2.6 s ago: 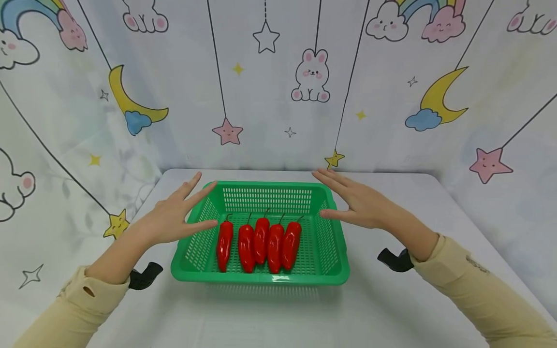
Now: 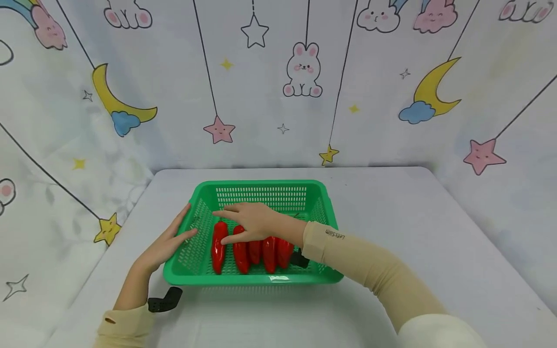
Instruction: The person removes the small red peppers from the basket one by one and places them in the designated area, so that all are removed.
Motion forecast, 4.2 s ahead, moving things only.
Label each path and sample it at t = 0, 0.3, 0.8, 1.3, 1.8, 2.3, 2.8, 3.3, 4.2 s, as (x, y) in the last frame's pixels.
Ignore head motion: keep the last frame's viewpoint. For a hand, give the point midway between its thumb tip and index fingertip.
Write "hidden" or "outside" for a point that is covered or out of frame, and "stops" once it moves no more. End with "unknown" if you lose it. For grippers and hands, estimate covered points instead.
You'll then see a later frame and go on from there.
small red pepper: (218, 247) (218, 247) (218, 247) (218, 247) (218, 247) (218, 247) (217, 245) (217, 242) (224, 230)
right hand: (219, 229) (216, 232) (212, 237) (209, 241) (210, 245) (208, 244) (210, 243) (212, 239) (214, 229)

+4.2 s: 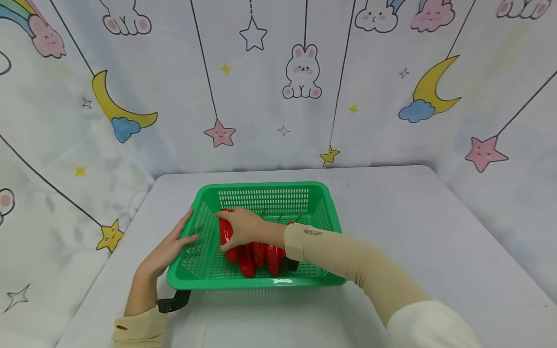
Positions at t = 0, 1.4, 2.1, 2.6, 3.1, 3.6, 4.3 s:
small red pepper: (227, 235) (255, 217) (277, 206) (294, 204) (312, 202) (326, 200) (347, 200)
right hand: (217, 233) (245, 221) (268, 211) (285, 204) (302, 202) (317, 199) (339, 197)

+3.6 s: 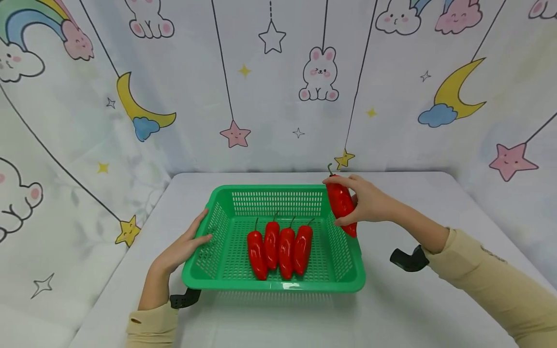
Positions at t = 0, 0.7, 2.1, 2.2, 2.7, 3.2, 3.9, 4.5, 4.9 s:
small red pepper: (342, 205) (367, 199) (373, 222) (372, 223) (365, 231) (365, 232) (365, 234) (366, 236) (363, 240)
right hand: (332, 203) (355, 202) (365, 220) (364, 221) (358, 229) (356, 233) (358, 235) (360, 232) (365, 226)

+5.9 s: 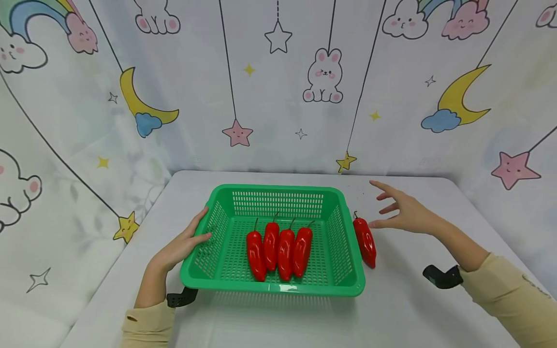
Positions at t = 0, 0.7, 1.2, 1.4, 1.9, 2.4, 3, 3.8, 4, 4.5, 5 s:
right hand: (374, 203) (341, 195) (310, 194) (296, 197) (270, 203) (253, 212) (245, 234) (239, 253) (239, 255) stops

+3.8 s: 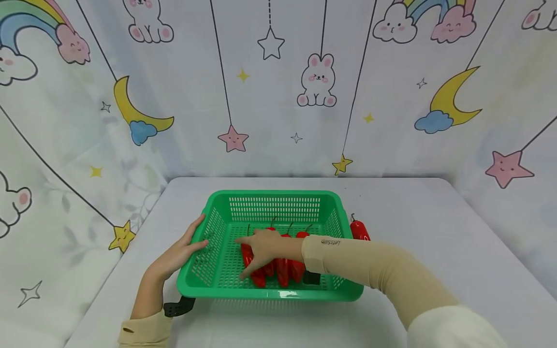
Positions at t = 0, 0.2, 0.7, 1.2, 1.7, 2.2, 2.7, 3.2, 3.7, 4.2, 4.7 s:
small red pepper: (250, 261) (250, 261) (250, 261) (248, 262) (249, 262) (249, 259) (250, 256) (248, 253) (254, 248) (259, 244) (265, 235)
right hand: (237, 260) (237, 261) (238, 264) (240, 264) (240, 264) (239, 260) (237, 253) (235, 254) (239, 248) (244, 241) (251, 234)

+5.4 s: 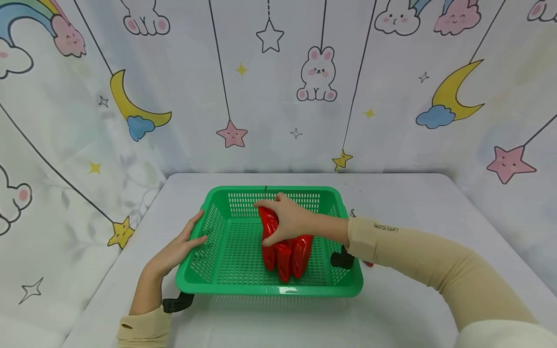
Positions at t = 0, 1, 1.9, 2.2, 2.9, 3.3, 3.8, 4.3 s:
small red pepper: (272, 227) (299, 219) (326, 215) (331, 213) (349, 213) (357, 212) (369, 212) (378, 213)
right hand: (259, 224) (286, 214) (312, 207) (318, 205) (337, 204) (347, 204) (358, 203) (368, 205)

